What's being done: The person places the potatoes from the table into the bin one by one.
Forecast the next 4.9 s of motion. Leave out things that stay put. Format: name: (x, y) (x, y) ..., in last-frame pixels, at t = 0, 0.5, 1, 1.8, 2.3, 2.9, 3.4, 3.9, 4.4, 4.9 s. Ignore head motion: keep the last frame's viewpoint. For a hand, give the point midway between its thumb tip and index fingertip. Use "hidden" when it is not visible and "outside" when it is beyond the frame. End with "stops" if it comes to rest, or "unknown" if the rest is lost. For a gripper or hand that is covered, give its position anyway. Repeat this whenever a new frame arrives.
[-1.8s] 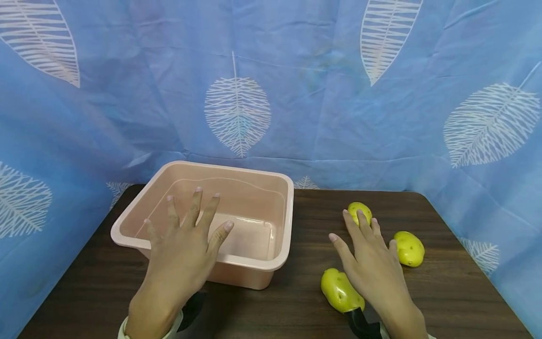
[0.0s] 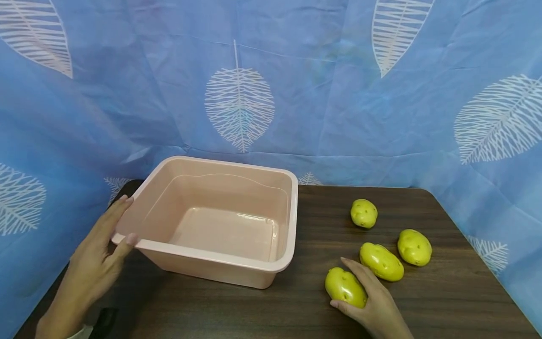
yellow oval potato: (346, 288) (344, 288) (345, 287) (347, 280) (345, 260) (313, 227) (267, 201) (221, 184) (192, 181) (184, 188)
right hand: (341, 278) (337, 283) (337, 283) (341, 271) (336, 254) (305, 224) (261, 201) (216, 185) (187, 181) (180, 187)

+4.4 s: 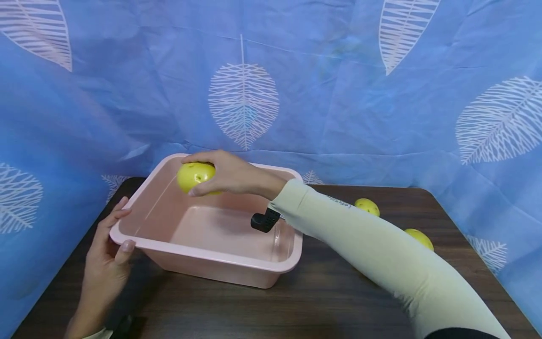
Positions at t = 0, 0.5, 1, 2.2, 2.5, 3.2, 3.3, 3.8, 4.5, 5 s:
yellow oval potato: (198, 178) (189, 185) (184, 189) (226, 222) stops
right hand: (191, 178) (183, 184) (178, 189) (184, 179) (197, 167) (307, 153) (325, 157) (377, 205) (379, 249) (377, 253)

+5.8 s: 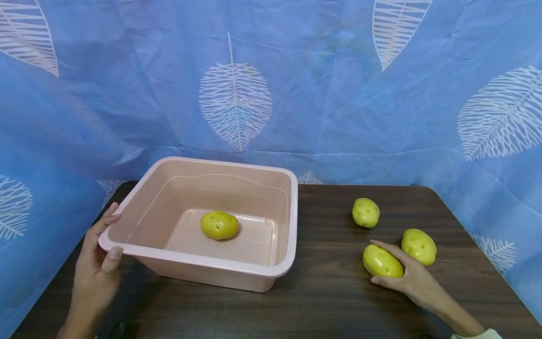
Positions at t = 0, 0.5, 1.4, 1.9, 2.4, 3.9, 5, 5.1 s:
long yellow potato: (384, 263) (376, 257) (361, 221) (327, 202) (280, 182) (176, 207) (186, 233) (186, 233)
right hand: (377, 257) (370, 250) (353, 217) (319, 198) (271, 179) (165, 210) (172, 202) (174, 199)

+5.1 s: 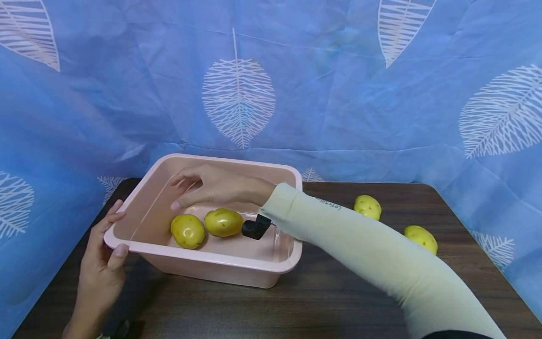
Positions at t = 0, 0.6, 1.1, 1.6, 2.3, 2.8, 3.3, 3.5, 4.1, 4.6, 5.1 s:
plump yellow potato: (421, 240) (421, 240) (421, 240) (421, 240) (421, 240) (421, 240) (421, 240) (422, 239) (417, 235) (410, 229) (404, 218)
right hand: (178, 196) (231, 167) (304, 161) (360, 178) (415, 215) (429, 220) (423, 228) (418, 228) (411, 231) (404, 228) (395, 217)

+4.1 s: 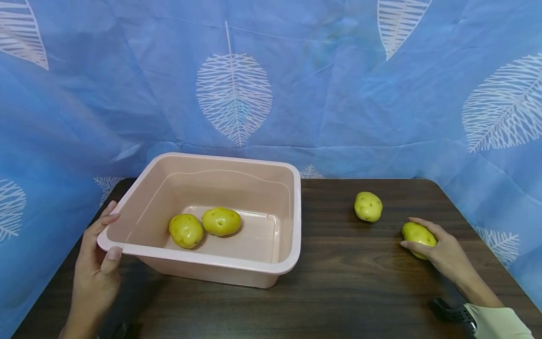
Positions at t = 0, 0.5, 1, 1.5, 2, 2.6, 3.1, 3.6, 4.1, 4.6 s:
plump yellow potato: (419, 239) (413, 235) (403, 225) (379, 210) (330, 193) (286, 177) (264, 173) (256, 174) (257, 178) (256, 184)
right hand: (413, 228) (406, 226) (396, 214) (372, 196) (324, 180) (281, 169) (258, 169) (250, 171) (250, 178) (251, 185)

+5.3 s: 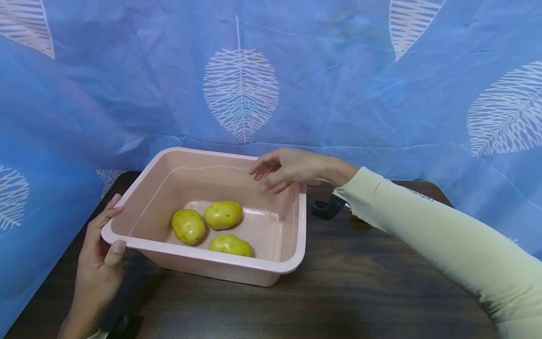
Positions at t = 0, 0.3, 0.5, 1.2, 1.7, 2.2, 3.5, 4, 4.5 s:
small yellow potato: (371, 212) (371, 212) (371, 212) (371, 212) (371, 212) (371, 212) (364, 201) (356, 201) (357, 191)
right hand: (262, 180) (266, 177) (272, 172) (345, 166) (375, 181) (383, 190) (359, 200) (350, 199) (348, 183)

